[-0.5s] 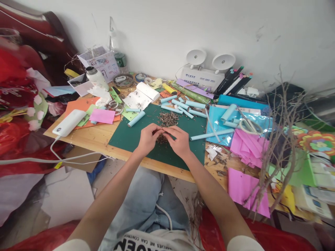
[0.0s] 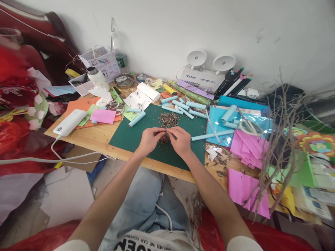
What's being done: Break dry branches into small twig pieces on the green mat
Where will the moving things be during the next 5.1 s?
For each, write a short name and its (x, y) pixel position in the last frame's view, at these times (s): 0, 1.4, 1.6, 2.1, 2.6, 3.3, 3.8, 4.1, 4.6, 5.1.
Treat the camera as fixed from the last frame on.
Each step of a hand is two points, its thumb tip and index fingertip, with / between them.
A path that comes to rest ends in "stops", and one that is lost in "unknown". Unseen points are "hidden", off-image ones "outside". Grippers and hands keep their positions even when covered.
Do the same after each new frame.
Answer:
short dry brown twig: hidden hidden hidden hidden hidden (166, 110) (161, 104) (166, 112) (172, 125) (166, 128)
left hand: (165, 132)/(167, 133) (162, 133)/(164, 135) (160, 131)/(162, 132) (159, 130)/(162, 129) (167, 124)/(167, 122) (166, 109)/(168, 108) (165, 105)/(164, 107) (169, 111)/(168, 113) (175, 128)/(175, 129) (165, 130)/(166, 130)
right hand: (169, 132)/(165, 132) (168, 134)/(165, 134) (168, 133)/(165, 134) (167, 132)/(165, 134) (177, 128)/(174, 135) (174, 129)/(173, 137) (173, 129)/(173, 138) (177, 127)/(176, 125) (174, 127)/(171, 125) (167, 132)/(165, 127)

